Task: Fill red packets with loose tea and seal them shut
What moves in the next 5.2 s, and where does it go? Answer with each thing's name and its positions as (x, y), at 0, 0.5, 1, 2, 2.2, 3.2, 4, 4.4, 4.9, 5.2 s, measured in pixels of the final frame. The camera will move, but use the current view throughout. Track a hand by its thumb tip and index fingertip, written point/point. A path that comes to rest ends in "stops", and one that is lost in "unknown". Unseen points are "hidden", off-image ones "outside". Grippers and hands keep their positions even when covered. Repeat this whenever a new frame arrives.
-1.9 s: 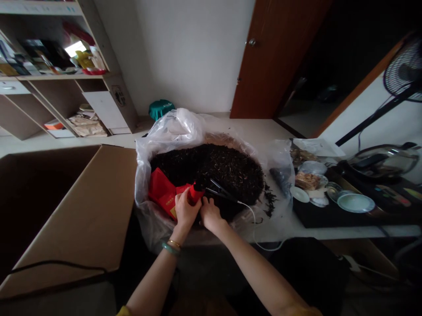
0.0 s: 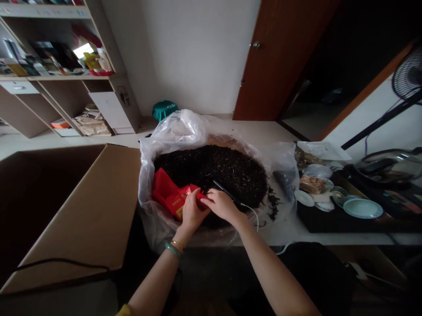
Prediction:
red tea packet: (200, 200) (203, 195) (201, 195) (200, 197) (200, 196) (199, 199) (203, 203) (203, 203) (212, 197) (211, 200)
left hand: (206, 205)/(200, 190) (205, 203)/(200, 188) (202, 200)/(197, 190) (202, 201)/(196, 189) (203, 201)/(196, 189) (204, 201)/(198, 191) (209, 206)/(202, 198) (209, 208)/(203, 199) (214, 212)/(208, 205) (212, 211)/(207, 205)
right hand: (201, 199)/(202, 204) (206, 191)/(206, 195) (211, 185)/(206, 192) (207, 202)/(204, 198) (214, 188)/(211, 184) (208, 190)/(201, 190) (218, 184)/(214, 183) (208, 207)/(206, 206) (219, 195)/(224, 196) (219, 200)/(223, 200)

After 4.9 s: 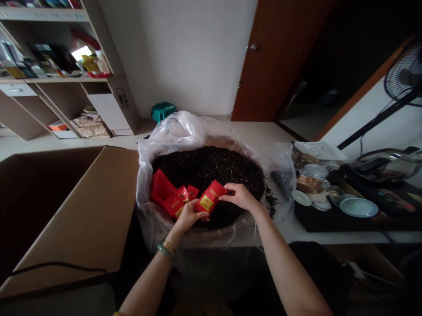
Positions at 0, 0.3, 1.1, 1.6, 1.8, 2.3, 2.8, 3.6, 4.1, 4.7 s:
red tea packet: (210, 198) (209, 201) (203, 207) (201, 206) (203, 207) (205, 201) (203, 202) (208, 209) (207, 206) (204, 204)
left hand: (212, 214)/(206, 206) (210, 213)/(205, 206) (213, 216)/(208, 210) (211, 214)/(208, 209) (210, 212)/(208, 208) (207, 202)/(206, 196) (212, 206)/(208, 197) (216, 220)/(211, 205) (215, 213)/(209, 201) (213, 208)/(206, 199)
right hand: (217, 197)/(222, 197) (217, 201)/(221, 201) (210, 209)/(210, 201) (206, 206)/(207, 202) (206, 201)/(207, 204) (211, 197)/(210, 185) (208, 198)/(209, 200) (217, 208)/(208, 211) (215, 197)/(209, 194) (213, 188)/(213, 187)

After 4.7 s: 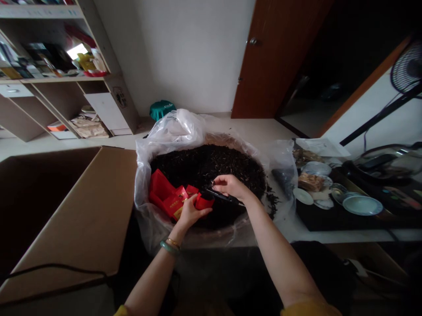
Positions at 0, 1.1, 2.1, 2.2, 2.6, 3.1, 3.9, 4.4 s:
black corded heat sealer: (224, 197) (224, 197) (224, 197) (224, 197) (224, 197) (222, 193) (209, 196) (209, 196)
left hand: (212, 208)/(206, 199) (210, 213)/(207, 201) (204, 201)/(205, 200) (203, 200)/(203, 202) (208, 203)/(206, 194) (210, 206)/(208, 200) (212, 207)/(209, 205) (213, 209)/(210, 205)
right hand: (212, 188)/(212, 187) (205, 212)/(203, 207) (207, 200)/(207, 193) (207, 198)/(208, 196) (202, 196)/(203, 196) (217, 195)/(216, 185) (210, 199)/(204, 192) (212, 199)/(207, 193)

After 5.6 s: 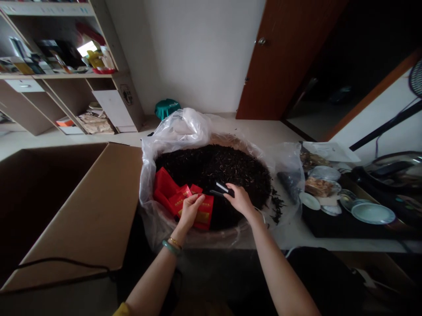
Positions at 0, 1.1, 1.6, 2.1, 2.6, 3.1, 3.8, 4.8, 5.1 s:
red tea packet: (204, 212) (194, 211) (192, 212) (187, 211) (183, 211) (179, 210) (179, 210) hidden hidden
red tea packet: hidden hidden hidden (185, 212) (200, 213) (212, 208) stops
left hand: (204, 196)/(204, 200) (159, 199)/(164, 188) (148, 191)/(158, 185) (178, 197)/(175, 190) (200, 196)/(199, 192) (216, 202)/(216, 210) (209, 204)/(212, 208) (205, 203)/(203, 214) (206, 204)/(206, 214)
right hand: (224, 193)/(223, 184) (200, 203)/(197, 200) (199, 206)/(195, 202) (195, 211)/(192, 206) (202, 211)/(201, 213) (219, 199)/(213, 188) (216, 199)/(217, 197) (211, 208)/(213, 207) (212, 207)/(210, 205)

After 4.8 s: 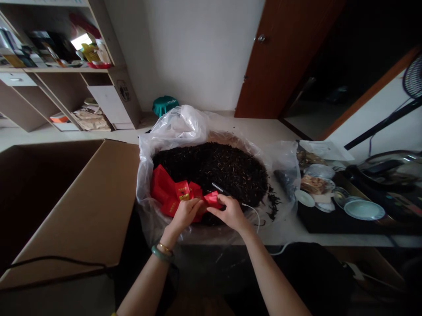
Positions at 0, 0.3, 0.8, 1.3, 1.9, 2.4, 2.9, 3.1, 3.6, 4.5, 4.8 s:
red tea packet: (209, 202) (211, 205) (213, 204) (215, 211) (216, 205) (204, 201) (199, 204) (199, 205) (199, 200) stops
left hand: (202, 200)/(201, 211) (204, 201)/(203, 211) (206, 210)/(211, 195) (211, 217)/(216, 200) (218, 212)/(215, 200) (206, 206)/(200, 195) (202, 209)/(196, 197) (201, 209)/(195, 198) (201, 205)/(194, 194) (204, 202)/(198, 191) (203, 202)/(194, 192)
right hand: (209, 205)/(211, 204) (209, 204)/(208, 203) (212, 201)/(206, 201) (218, 201)/(208, 212) (237, 192)/(225, 199) (218, 198)/(215, 195) (212, 226)/(203, 204) (213, 222)/(204, 203) (217, 199)/(213, 189) (204, 192)/(197, 188) (219, 185)/(214, 182)

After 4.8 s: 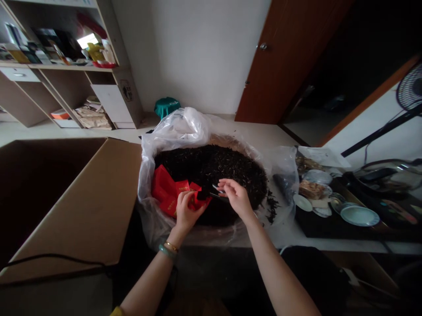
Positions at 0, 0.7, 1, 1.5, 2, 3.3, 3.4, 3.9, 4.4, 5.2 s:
red tea packet: (200, 201) (197, 203) (199, 200) (204, 188) (199, 188) (206, 186) (207, 188) (202, 187) (203, 191) (203, 203)
left hand: (204, 203)/(196, 193) (201, 201)/(193, 192) (203, 202)/(195, 189) (207, 192)/(202, 180) (202, 189)/(196, 179) (206, 191)/(201, 181) (207, 191)/(206, 186) (207, 191)/(204, 185) (208, 192)/(205, 187) (206, 191)/(204, 191)
right hand: (220, 186)/(215, 183) (209, 216)/(207, 206) (215, 202)/(212, 201) (209, 180)/(204, 175) (218, 188)/(213, 186) (210, 176)/(208, 176) (210, 175)/(209, 176) (210, 172)/(209, 168) (207, 187)/(208, 186) (202, 189)/(202, 189)

